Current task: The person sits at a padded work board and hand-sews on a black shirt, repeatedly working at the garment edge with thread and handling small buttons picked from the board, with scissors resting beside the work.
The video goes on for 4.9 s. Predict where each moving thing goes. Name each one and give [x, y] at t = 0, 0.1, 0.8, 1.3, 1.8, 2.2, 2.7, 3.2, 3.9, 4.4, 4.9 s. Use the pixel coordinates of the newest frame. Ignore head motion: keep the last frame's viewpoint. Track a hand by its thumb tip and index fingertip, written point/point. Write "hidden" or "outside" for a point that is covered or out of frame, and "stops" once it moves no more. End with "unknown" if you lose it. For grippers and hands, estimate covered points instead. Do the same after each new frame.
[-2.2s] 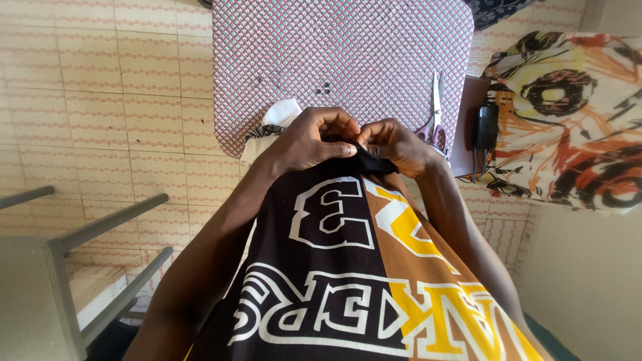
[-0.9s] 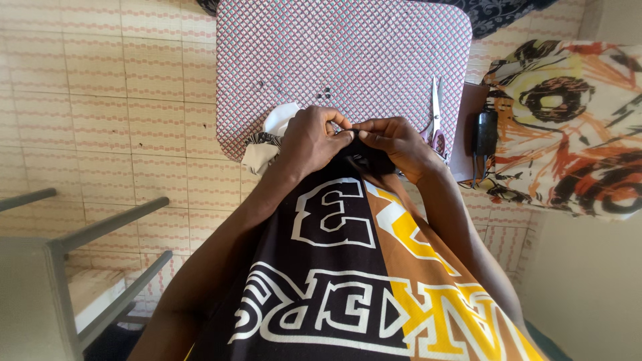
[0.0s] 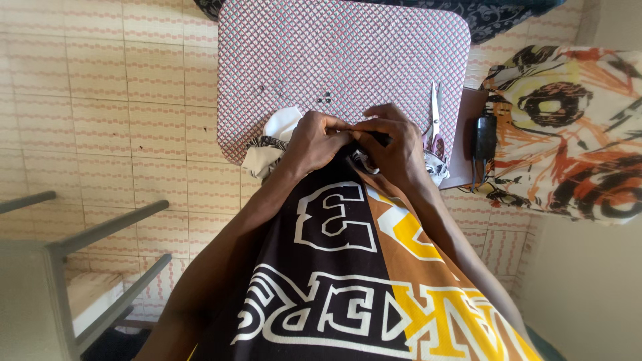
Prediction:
sewing needle with thread: hidden hidden [407, 100] hidden hidden hidden hidden hidden [386, 108] [381, 113] [398, 107]
left hand: [353, 135]/[354, 132] [354, 129]/[356, 127] [351, 125]/[350, 122] [343, 122]/[341, 121] [350, 123]/[349, 123] [349, 123]/[347, 121] [340, 124]/[338, 123] [346, 124]/[344, 125] [350, 124]/[347, 126] [353, 126]/[354, 127] [355, 124]/[355, 124]
right hand: [358, 135]/[357, 125] [361, 131]/[358, 120] [412, 101]/[403, 105] [504, 100]/[495, 95] [360, 128]/[360, 122] [395, 111]/[395, 109] [449, 97]/[457, 82] [359, 129]/[356, 123] [386, 109]/[382, 111] [384, 113]/[382, 113] [398, 113]/[390, 97]

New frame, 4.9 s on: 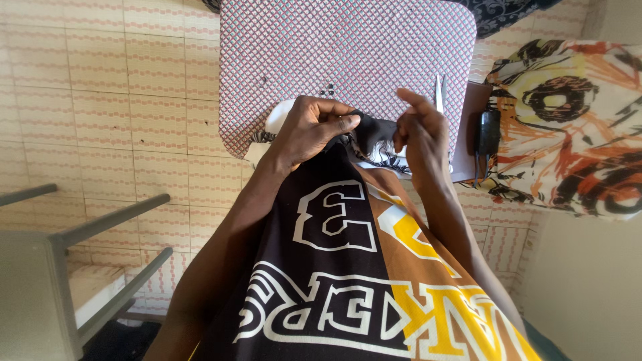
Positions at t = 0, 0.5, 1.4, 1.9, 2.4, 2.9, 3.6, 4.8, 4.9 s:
sewing needle with thread: [403, 104] [367, 122] [365, 135] [361, 135] hidden hidden [365, 125] hidden hidden
left hand: [360, 122]/[359, 122] [361, 121]/[362, 117] [362, 135]/[363, 129] [360, 130]/[359, 126] [360, 128]/[359, 121] [358, 119]/[361, 112] [362, 122]/[366, 112] [361, 113]/[366, 108] [361, 115]/[367, 109]
right hand: [404, 111]/[395, 94] [371, 130]/[356, 135] [368, 141]/[358, 147] [363, 142]/[353, 145] [361, 138]/[354, 146] [359, 138]/[350, 137] [369, 131]/[359, 133] [368, 133]/[367, 101] [370, 130]/[369, 102]

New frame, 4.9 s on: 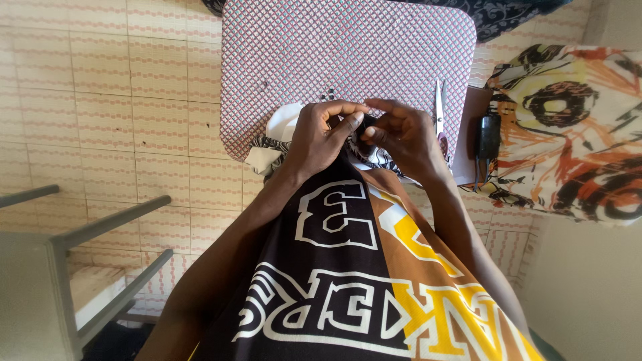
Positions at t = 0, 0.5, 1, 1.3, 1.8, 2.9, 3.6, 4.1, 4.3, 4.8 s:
black and white patterned shirt: [353, 145] [355, 148] [361, 152] [361, 153] [362, 153] [360, 158] [359, 158] [360, 156] [360, 152] [359, 151]
sewing needle with thread: hidden hidden hidden [369, 122] [381, 100] hidden hidden hidden hidden hidden
left hand: [360, 116]/[366, 110] [365, 127]/[365, 114] [371, 140]/[376, 129] [363, 139]/[370, 130] [367, 148]/[378, 140] [373, 150]/[371, 144] [371, 150]/[370, 142] [372, 149]/[373, 142] [373, 149]/[374, 142] [363, 152]/[365, 143]
right hand: [369, 131]/[369, 103] [370, 125]/[368, 119] [375, 120]/[365, 126] [383, 112]/[373, 116] [403, 93]/[394, 97] [419, 84]/[428, 91] [378, 136]/[372, 134] [401, 96]/[400, 95] [414, 89]/[414, 91] [407, 96]/[406, 98]

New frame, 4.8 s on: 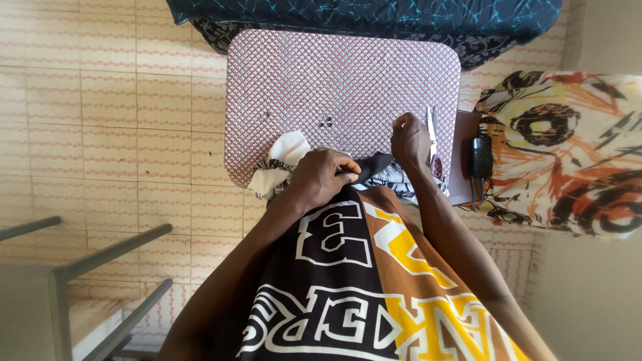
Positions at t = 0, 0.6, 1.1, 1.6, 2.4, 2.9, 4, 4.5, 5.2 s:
sewing needle with thread: hidden hidden hidden hidden hidden [385, 166] [373, 149] stops
left hand: [357, 177]/[358, 169] [359, 168]/[358, 151] [366, 161]/[362, 168] [361, 145]/[361, 140] [368, 157]/[364, 147] [366, 160]/[366, 144] [364, 165]/[371, 155] [366, 157]/[365, 147] [365, 154]/[364, 145]
right hand: [397, 124]/[397, 125] [371, 164]/[367, 168] [397, 152]/[394, 160] [392, 153]/[390, 159] [381, 158]/[384, 155] [384, 175]/[391, 169] [372, 148]/[372, 146] [388, 121]/[388, 112] [369, 153]/[365, 152]

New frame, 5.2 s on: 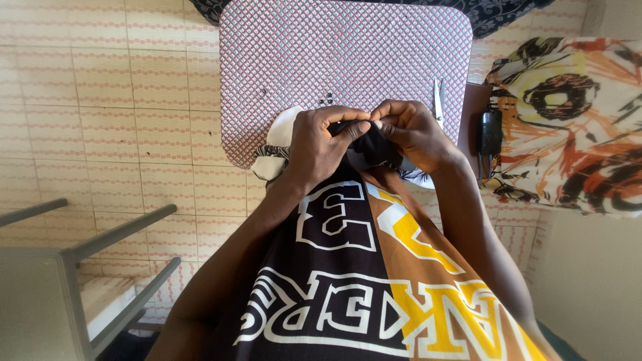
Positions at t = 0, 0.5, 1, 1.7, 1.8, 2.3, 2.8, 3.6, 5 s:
sewing needle with thread: [372, 120] hidden hidden hidden hidden [364, 113] [379, 109] [407, 101] [455, 99]
left hand: [368, 125]/[368, 115] [372, 132]/[372, 124] [366, 133]/[369, 122] [365, 125]/[365, 115] [363, 123]/[364, 116] [360, 119]/[359, 115] [357, 119]/[354, 118] [348, 109]/[344, 113] [342, 108]/[339, 114]
right hand: [373, 124]/[369, 124] [373, 132]/[367, 127] [376, 125]/[369, 126] [375, 122]/[368, 120] [375, 122]/[366, 118] [378, 114]/[368, 118] [363, 122]/[370, 110] [413, 103]/[407, 104] [458, 98]/[456, 100]

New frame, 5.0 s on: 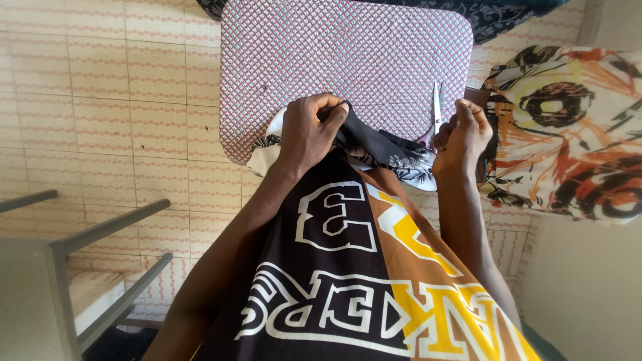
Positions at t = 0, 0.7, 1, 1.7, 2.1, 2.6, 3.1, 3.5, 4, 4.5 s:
sewing needle with thread: [458, 101] [379, 111] [410, 100] [406, 99] [380, 114] [376, 115] [375, 118] [373, 117] [369, 119] [367, 115]
left hand: [347, 107]/[343, 113] [353, 109]/[350, 113] [355, 106]/[351, 110] [354, 103]/[356, 111] [359, 104]/[361, 110] [359, 106]/[362, 109] [360, 106]/[363, 111] [358, 104]/[363, 110] [363, 105]/[365, 104] [364, 111]/[365, 105]
right hand: [461, 101]/[459, 103] [377, 115]/[375, 114] [415, 102]/[409, 105] [405, 111]/[396, 98] [385, 113]/[380, 135] [381, 114]/[376, 137] [380, 115]/[374, 138] [379, 114]/[375, 139] [377, 119]/[373, 142] [368, 119]/[361, 136]

